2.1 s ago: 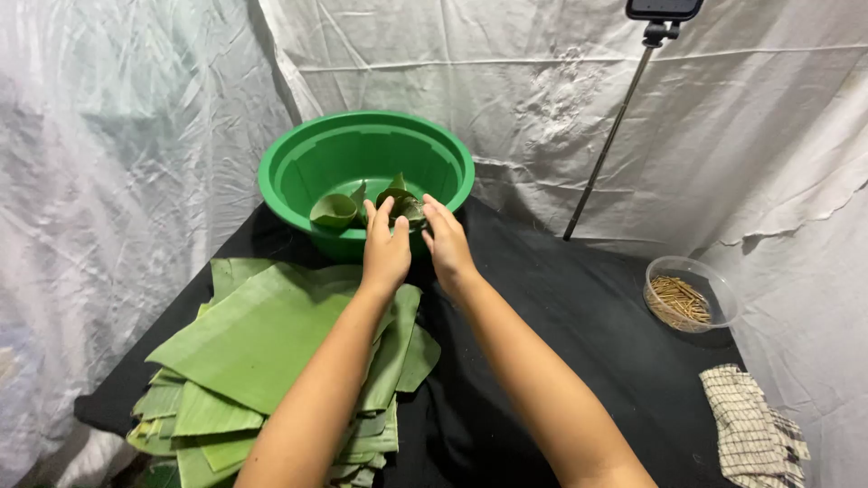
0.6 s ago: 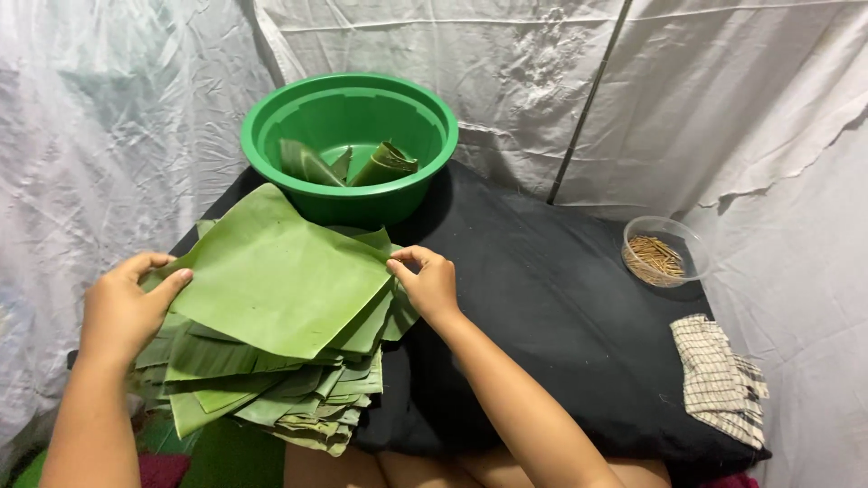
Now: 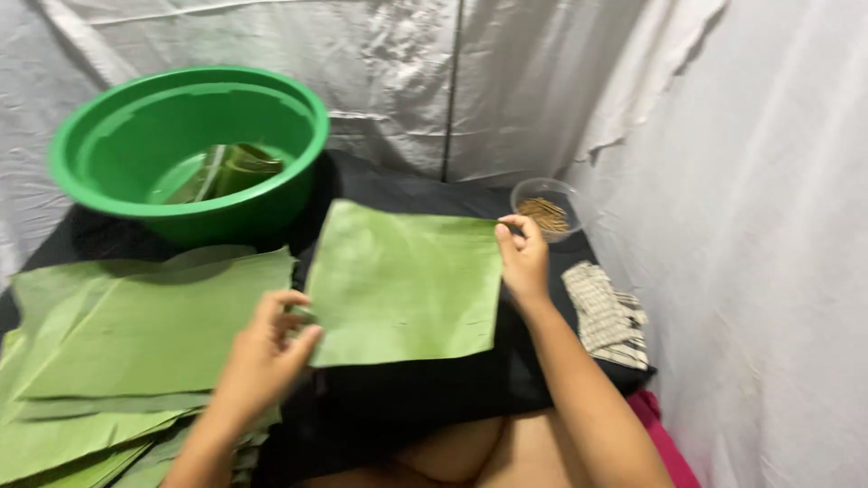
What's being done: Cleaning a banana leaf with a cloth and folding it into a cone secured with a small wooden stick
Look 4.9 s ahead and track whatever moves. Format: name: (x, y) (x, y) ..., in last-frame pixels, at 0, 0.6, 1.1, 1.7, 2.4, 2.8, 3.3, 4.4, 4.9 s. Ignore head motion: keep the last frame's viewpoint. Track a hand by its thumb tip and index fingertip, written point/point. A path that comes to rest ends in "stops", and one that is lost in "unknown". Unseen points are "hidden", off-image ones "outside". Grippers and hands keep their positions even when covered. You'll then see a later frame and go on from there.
square banana leaf piece: (404, 285) (477, 342) stops
white checkered cloth: (606, 314) (606, 314) (601, 292) (427, 303) (522, 296) (416, 323) (505, 315) (537, 356) (421, 307)
left hand: (317, 334)/(307, 307) (407, 340)/(401, 332) (422, 338)/(414, 313) (416, 340)/(407, 315) (407, 330)/(410, 316) (405, 332)/(402, 323) (406, 331)/(408, 319) stops
right hand: (500, 228)/(501, 224) (548, 268)/(555, 251) (604, 302)/(598, 279) (409, 302)/(405, 282) (521, 297)/(516, 270) (406, 324)/(406, 296) (506, 319)/(501, 291) (541, 351)/(531, 321) (412, 308)/(403, 285)

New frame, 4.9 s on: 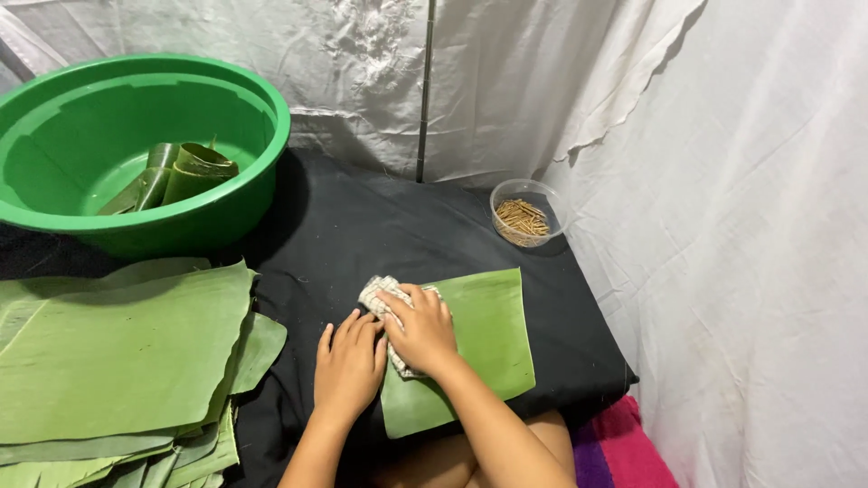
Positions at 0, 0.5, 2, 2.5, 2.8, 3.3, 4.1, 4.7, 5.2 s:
white checkered cloth: (397, 316) (498, 294) (459, 340) (530, 319) (412, 317) (505, 304) (414, 358) (514, 342) (462, 388)
right hand: (388, 318)/(378, 293) (499, 291)/(490, 270) (435, 344)/(438, 313) (524, 315)/(521, 293) (389, 318)/(384, 294) (502, 301)/(496, 277) (385, 360)/(394, 325) (512, 339)/(505, 317) (444, 409)/(436, 375)

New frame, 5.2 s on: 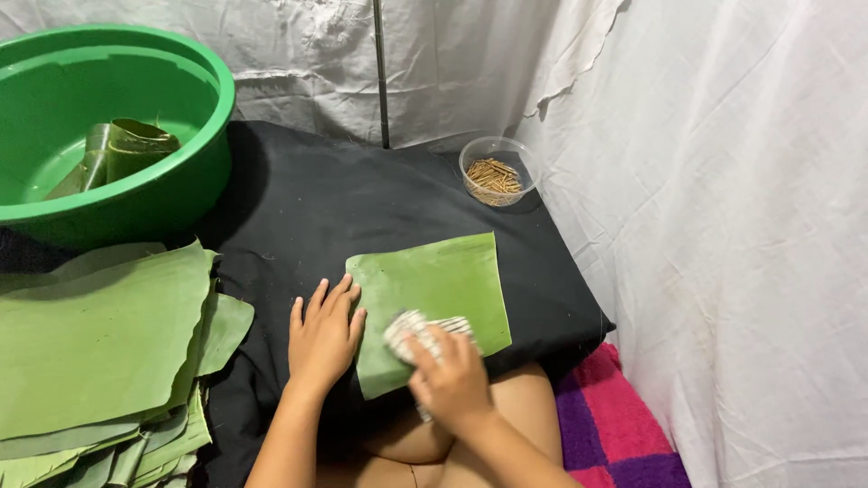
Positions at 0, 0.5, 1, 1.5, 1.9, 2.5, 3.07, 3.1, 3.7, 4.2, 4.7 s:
square banana leaf piece: (429, 306) (429, 306) (429, 306) (429, 306) (419, 292) (431, 299) (414, 303) stops
white checkered cloth: (425, 344) (408, 297) (440, 257) (555, 259) (555, 259) (555, 259) (485, 241) (460, 245) (445, 250) (366, 305) (486, 274)
left hand: (362, 314)/(357, 292) (362, 314)/(355, 292) (360, 313)/(354, 290) (400, 408)/(397, 330) (355, 370)/(375, 342) (356, 305)/(348, 281) (373, 352)/(350, 285) (373, 353)/(349, 284) (371, 356)/(344, 287) (368, 362)/(347, 284) (368, 364)/(343, 287)
right hand: (421, 370)/(409, 337) (406, 300)/(392, 275) (438, 266)/(427, 242) (518, 294)/(503, 273) (498, 297)/(487, 298) (491, 245)/(485, 231) (493, 265)/(484, 231) (471, 268)/(464, 232) (451, 264)/(444, 244) (355, 320)/(351, 287) (488, 283)/(483, 257)

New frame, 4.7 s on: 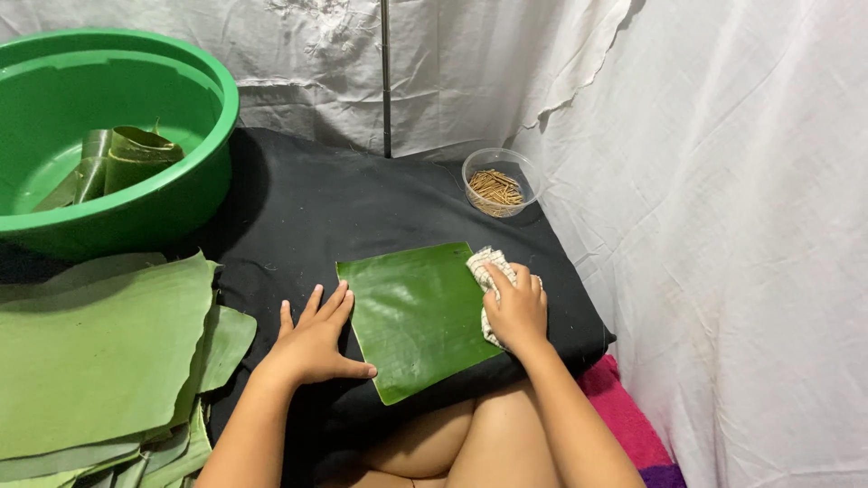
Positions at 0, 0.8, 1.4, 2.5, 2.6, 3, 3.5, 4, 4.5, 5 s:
white checkered cloth: (494, 286) (511, 322) (388, 323) (429, 259) (457, 257) (461, 268) (443, 295) (421, 277) (434, 287) (416, 307)
left hand: (374, 377)/(348, 298) (371, 378)/(346, 300) (374, 378)/(347, 300) (371, 377)/(346, 295) (371, 378)/(346, 295) (360, 368)/(359, 290) (455, 317)/(445, 267) (438, 272)/(426, 255) (439, 278)/(431, 269) (424, 302)/(418, 289)
right hand: (492, 294)/(487, 268) (511, 331)/(501, 299) (388, 331)/(374, 301) (429, 272)/(423, 248) (456, 268)/(450, 242) (458, 265)/(459, 240) (479, 281)/(463, 268) (482, 280)/(475, 245) (484, 283)/(472, 252) (483, 282)/(471, 257)

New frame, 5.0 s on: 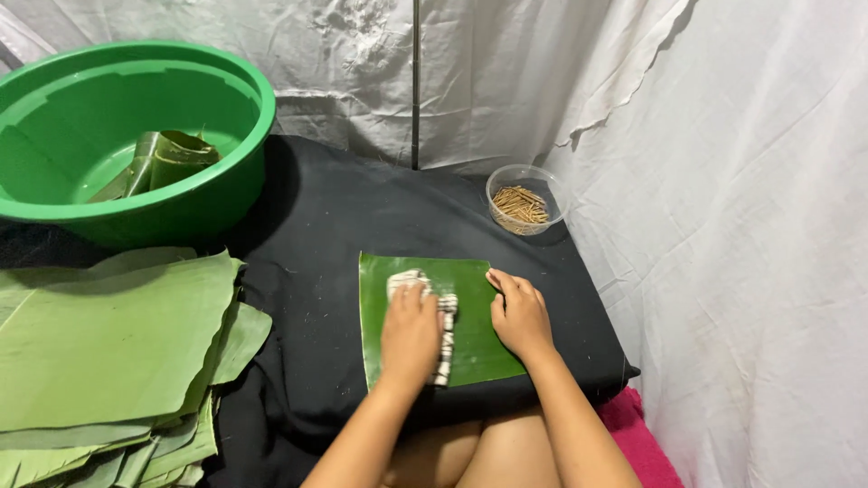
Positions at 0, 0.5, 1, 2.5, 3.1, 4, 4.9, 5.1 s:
white checkered cloth: (425, 320) (464, 324) (433, 332) (426, 328) (446, 305) (463, 286) (361, 312) (356, 290)
left hand: (438, 315)/(433, 301) (467, 318)/(463, 307) (449, 334)/(441, 317) (428, 329)/(422, 310) (463, 308)/(450, 286) (478, 289)/(470, 274) (363, 348)/(362, 303) (367, 344)/(358, 301)
right hand: (501, 300)/(490, 273) (502, 298)/(493, 267) (504, 297)/(494, 270) (505, 280)/(492, 275) (512, 280)/(494, 275) (507, 281)/(494, 274) (381, 316)/(385, 287) (359, 305)/(362, 272)

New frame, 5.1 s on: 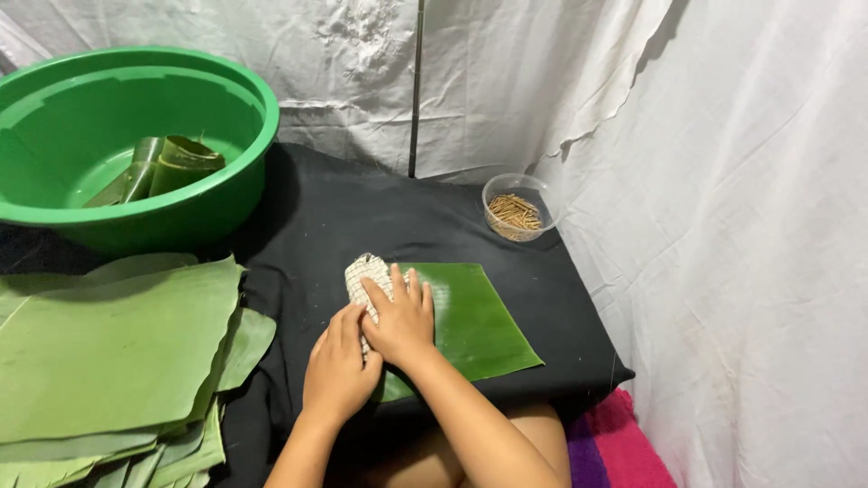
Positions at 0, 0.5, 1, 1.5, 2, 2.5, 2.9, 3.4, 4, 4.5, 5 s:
square banana leaf piece: (446, 327) (446, 327) (446, 327) (446, 327) (446, 327) (441, 327) (426, 318) (446, 328) (436, 338) stops
white checkered cloth: (372, 294) (472, 282) (408, 332) (499, 322) (587, 325) (587, 325) (587, 325) (587, 325) (561, 300) (403, 303) (472, 274)
left hand: (372, 350)/(362, 307) (392, 353)/(374, 322) (378, 349)/(370, 325) (382, 347)/(373, 322) (410, 399)/(380, 341) (385, 385)/(381, 366) (366, 323)/(370, 316) (377, 324)/(353, 308) (388, 375)/(366, 307) (390, 381)/(361, 306) (389, 383)/(363, 305)
right hand: (362, 312)/(364, 279) (474, 296)/(472, 272) (383, 346)/(377, 311) (474, 331)/(465, 307) (544, 368)/(508, 351) (516, 400)/(506, 348) (549, 357)/(517, 331) (502, 269)/(506, 251) (560, 298)/(554, 272) (385, 302)/(383, 282) (467, 272)/(468, 253)

